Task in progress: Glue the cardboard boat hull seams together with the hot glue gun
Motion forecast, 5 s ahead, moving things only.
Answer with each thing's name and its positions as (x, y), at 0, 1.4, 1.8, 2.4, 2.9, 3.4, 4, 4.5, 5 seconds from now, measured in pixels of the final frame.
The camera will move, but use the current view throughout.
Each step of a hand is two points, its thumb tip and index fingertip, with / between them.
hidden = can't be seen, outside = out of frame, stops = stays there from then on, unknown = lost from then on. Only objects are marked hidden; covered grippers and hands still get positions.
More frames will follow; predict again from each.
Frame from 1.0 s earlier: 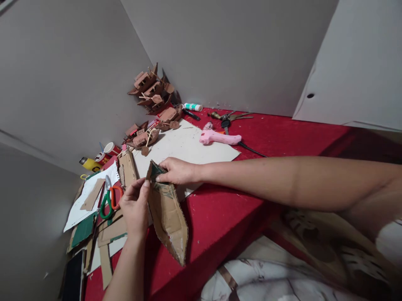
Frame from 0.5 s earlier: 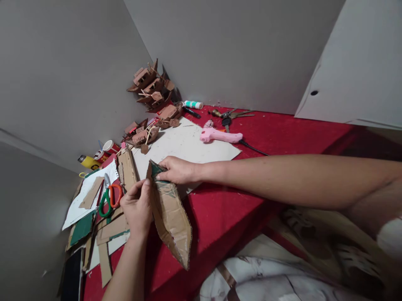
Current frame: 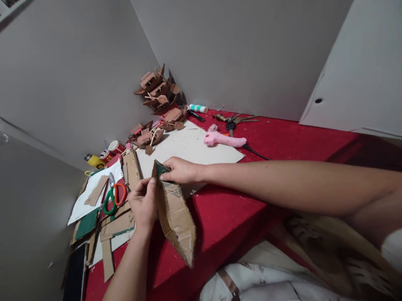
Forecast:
cardboard boat hull: (175, 214) (157, 198) (159, 196) (175, 186) (171, 186) stops
left hand: (155, 180)/(156, 182) (143, 180)/(166, 180) (144, 179)/(162, 175) (147, 184)/(142, 182) (148, 184)/(149, 178) (146, 185)/(152, 177) (146, 186)/(153, 180) (140, 186)/(141, 178) (134, 180)/(138, 198)
right hand: (162, 180)/(164, 181) (156, 148)/(155, 153) (163, 172)/(164, 175) (175, 164)/(171, 162) (156, 186)/(149, 181) (159, 188)/(160, 187) (163, 188)/(158, 187) (160, 161)/(162, 162) (162, 151)/(164, 154)

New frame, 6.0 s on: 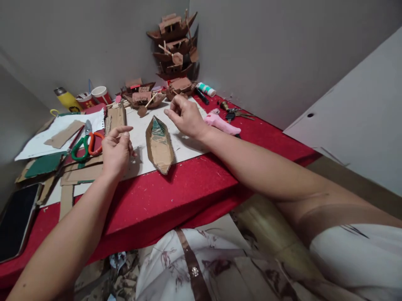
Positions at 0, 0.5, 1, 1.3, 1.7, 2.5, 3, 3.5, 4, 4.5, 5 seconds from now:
left hand: (130, 133)/(132, 129) (134, 134)/(138, 130) (137, 138)/(140, 132) (141, 140)/(145, 136) (141, 141)/(146, 137) (135, 139)/(141, 134) (135, 141)/(144, 137) (139, 142)/(146, 138) stops
right hand: (163, 110)/(171, 113) (165, 109)/(169, 112) (161, 114)/(166, 118) (160, 116)/(164, 121) (159, 117)/(164, 122) (160, 118)/(165, 123) (159, 118)/(164, 125) (160, 118)/(165, 124) (159, 121)/(166, 127) (158, 120)/(163, 125) (158, 120)/(163, 125)

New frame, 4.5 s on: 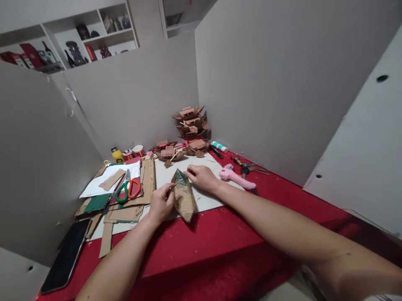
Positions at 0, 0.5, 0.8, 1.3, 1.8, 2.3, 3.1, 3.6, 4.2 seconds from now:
cardboard boat hull: (183, 196) (183, 196) (183, 196) (183, 196) (183, 196) (183, 196) (183, 196) (188, 203) (191, 210)
left hand: (172, 191)/(177, 186) (171, 191)/(177, 186) (171, 191)/(177, 186) (171, 190)/(177, 186) (169, 187)/(174, 184) (168, 187)/(171, 184) (169, 178)/(167, 174) (181, 175)/(180, 177) (182, 177)/(180, 180)
right hand: (185, 172)/(188, 176) (185, 172)/(188, 176) (185, 173)/(189, 176) (186, 172)/(189, 175) (186, 173)/(188, 175) (186, 173)/(188, 176) (185, 174)/(187, 177) (185, 177)/(186, 182) (187, 182)/(190, 186)

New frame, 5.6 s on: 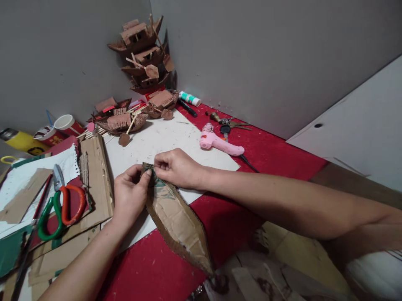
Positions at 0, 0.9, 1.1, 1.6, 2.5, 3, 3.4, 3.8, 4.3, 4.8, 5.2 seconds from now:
cardboard boat hull: (177, 219) (178, 217) (176, 215) (174, 207) (178, 209) (157, 202) (149, 211) (148, 215) (142, 219) (145, 208) (150, 205)
left hand: (153, 172)/(152, 175) (155, 171)/(154, 172) (151, 170)/(149, 172) (152, 171)/(149, 167) (156, 173)/(156, 173) (129, 157)/(146, 154) (136, 162)/(162, 172) (143, 163)/(171, 180) (143, 162)/(168, 178) (140, 161)/(150, 160) (149, 167)/(142, 164)
right hand: (157, 171)/(159, 176) (158, 172)/(157, 175) (158, 171)/(156, 174) (164, 174)/(164, 181) (162, 173)/(166, 177) (161, 167)/(154, 163) (152, 164)/(153, 166) (152, 162)/(154, 166) (147, 164)/(148, 168) (149, 154)/(156, 163) (153, 169)/(150, 167)

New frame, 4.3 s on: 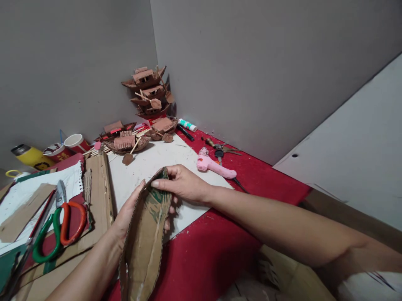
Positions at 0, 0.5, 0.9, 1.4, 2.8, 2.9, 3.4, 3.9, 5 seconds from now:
cardboard boat hull: (145, 237) (149, 226) (152, 224) (158, 229) (159, 238) (160, 240) (164, 244) (168, 245) (157, 241)
left hand: (148, 181)/(170, 198) (146, 181)/(154, 180) (153, 186)/(147, 183) (152, 190)/(150, 187) (151, 185)/(151, 178) (152, 186)/(152, 180) (153, 187)/(153, 183) (156, 190)/(157, 186) (144, 182)/(140, 177)
right hand: (152, 184)/(153, 187) (154, 174)/(159, 182) (156, 188)/(153, 186) (158, 186)/(161, 191) (157, 182)/(151, 182) (157, 184)/(151, 184) (158, 185)/(152, 188) (159, 184)/(152, 186) (156, 176)/(154, 185)

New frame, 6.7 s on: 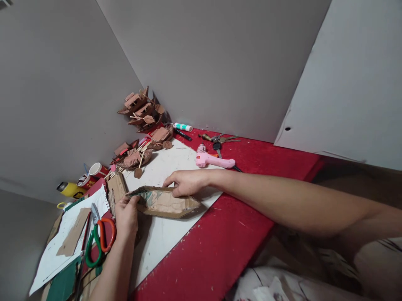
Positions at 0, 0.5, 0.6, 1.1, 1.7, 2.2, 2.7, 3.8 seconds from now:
cardboard boat hull: (165, 202) (168, 202) (169, 202) (171, 203) (170, 207) (169, 205) (159, 196) (159, 214)
left hand: (141, 196)/(138, 197) (144, 195)/(140, 193) (145, 195)/(141, 195) (146, 196)/(141, 201) (147, 196)/(145, 203) (146, 193)/(143, 192) (141, 186)/(154, 181) (151, 192)/(171, 196)
right hand: (177, 195)/(164, 194) (178, 194)/(168, 194) (178, 192)/(168, 193) (176, 192)/(170, 195) (176, 196)/(172, 199) (174, 196)/(172, 198) (164, 193)/(157, 192) (154, 170)/(159, 176)

